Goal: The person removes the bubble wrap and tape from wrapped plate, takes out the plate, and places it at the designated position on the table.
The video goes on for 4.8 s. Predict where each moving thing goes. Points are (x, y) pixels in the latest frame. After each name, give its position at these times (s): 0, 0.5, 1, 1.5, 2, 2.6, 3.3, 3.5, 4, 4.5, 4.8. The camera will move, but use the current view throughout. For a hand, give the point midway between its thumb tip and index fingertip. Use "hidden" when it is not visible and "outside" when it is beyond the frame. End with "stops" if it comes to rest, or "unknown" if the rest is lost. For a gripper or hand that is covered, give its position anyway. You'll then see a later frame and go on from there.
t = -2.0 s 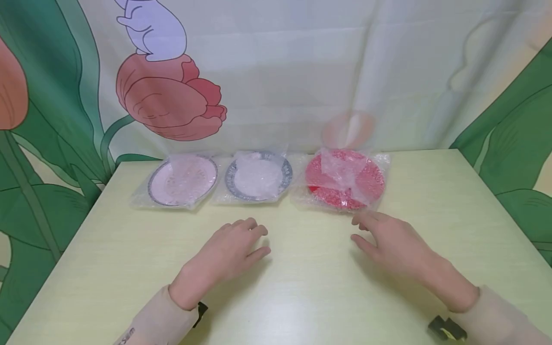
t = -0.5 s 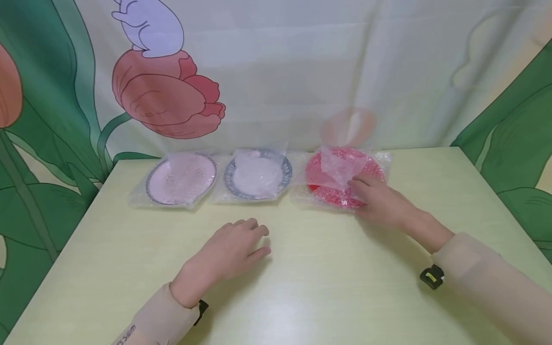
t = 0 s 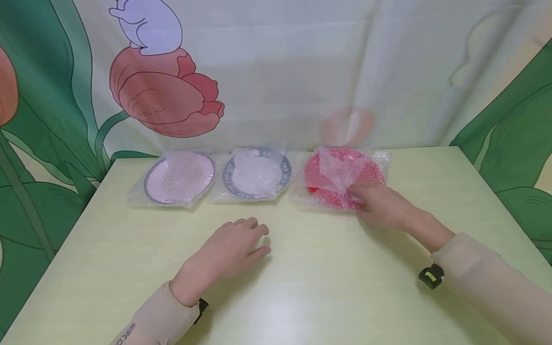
red plate: (343, 178) (343, 186) (341, 195) (336, 201) (328, 207) (325, 210) (319, 224) (318, 227) stops
bubble wrap sheet: (340, 176) (340, 184) (338, 193) (332, 199) (326, 205) (323, 209) (317, 223) (316, 225) stops
left hand: (262, 234) (266, 235) (271, 235) (280, 235) (288, 238) (293, 232) (291, 235) stops
right hand: (336, 199) (337, 207) (334, 215) (331, 223) (324, 227) (323, 232) (322, 245) (322, 249) (321, 246) (318, 245) (319, 241)

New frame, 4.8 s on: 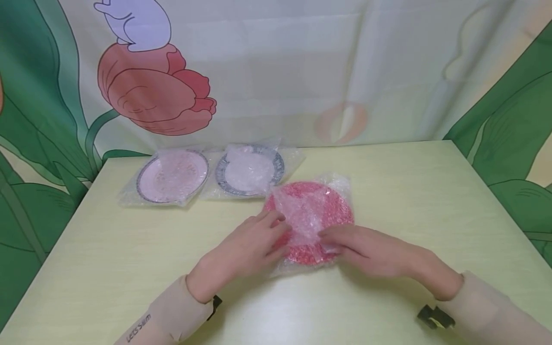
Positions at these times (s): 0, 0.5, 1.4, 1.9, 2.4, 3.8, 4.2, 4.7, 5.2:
left hand: (283, 232) (284, 238) (297, 244) (298, 245) (303, 245) stops

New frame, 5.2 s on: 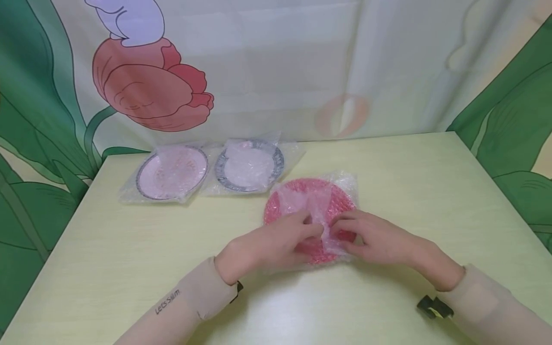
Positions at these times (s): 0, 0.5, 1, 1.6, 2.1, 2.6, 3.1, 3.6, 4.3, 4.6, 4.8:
left hand: (304, 245) (299, 245) (296, 229) (292, 218) (286, 210) (283, 208) (286, 225) (291, 229) (296, 228) (294, 222) (292, 220)

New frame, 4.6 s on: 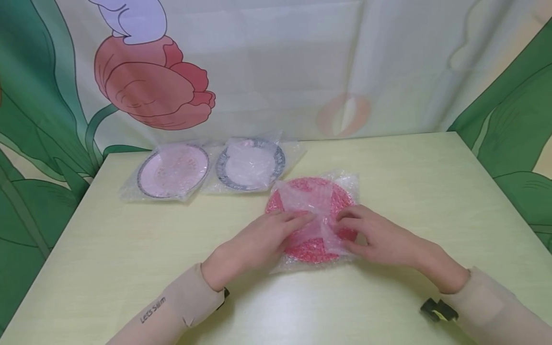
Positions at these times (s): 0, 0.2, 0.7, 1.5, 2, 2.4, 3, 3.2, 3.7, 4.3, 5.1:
left hand: (295, 221) (293, 219) (295, 228) (300, 236) stops
right hand: (326, 232) (327, 231) (331, 216) (330, 193) (330, 195) (331, 195) (331, 195) (327, 193) (323, 191) (323, 189) (321, 183)

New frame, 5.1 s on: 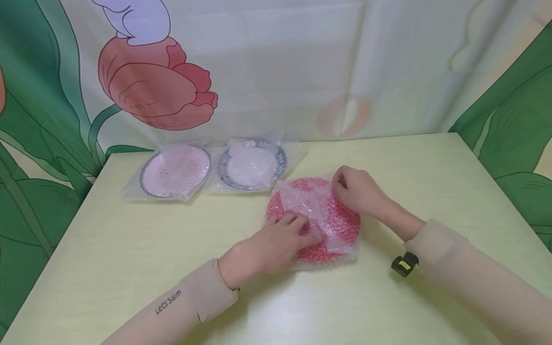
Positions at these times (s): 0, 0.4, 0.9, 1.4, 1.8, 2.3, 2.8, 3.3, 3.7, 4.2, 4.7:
left hand: (305, 237) (305, 236) (299, 228) (295, 225) (294, 216) (287, 198) (288, 197) (289, 198) (289, 198) (290, 215) (293, 220)
right hand: (323, 184) (327, 167) (326, 216) (319, 220) (314, 223) (313, 229) (312, 231) (311, 231) (311, 231) (311, 229) (318, 227)

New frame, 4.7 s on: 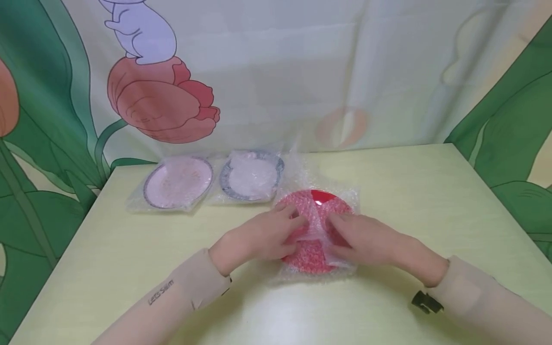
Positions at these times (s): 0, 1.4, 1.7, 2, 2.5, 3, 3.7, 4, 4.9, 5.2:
bubble wrap sheet: (310, 225) (306, 225) (303, 222) (302, 222) (297, 221) (292, 221) (290, 221) (287, 221) (281, 222) (282, 222)
left hand: (293, 228) (284, 212) (272, 209) (265, 208) (259, 214) (254, 218) (253, 220) (251, 224) (263, 222) (269, 226)

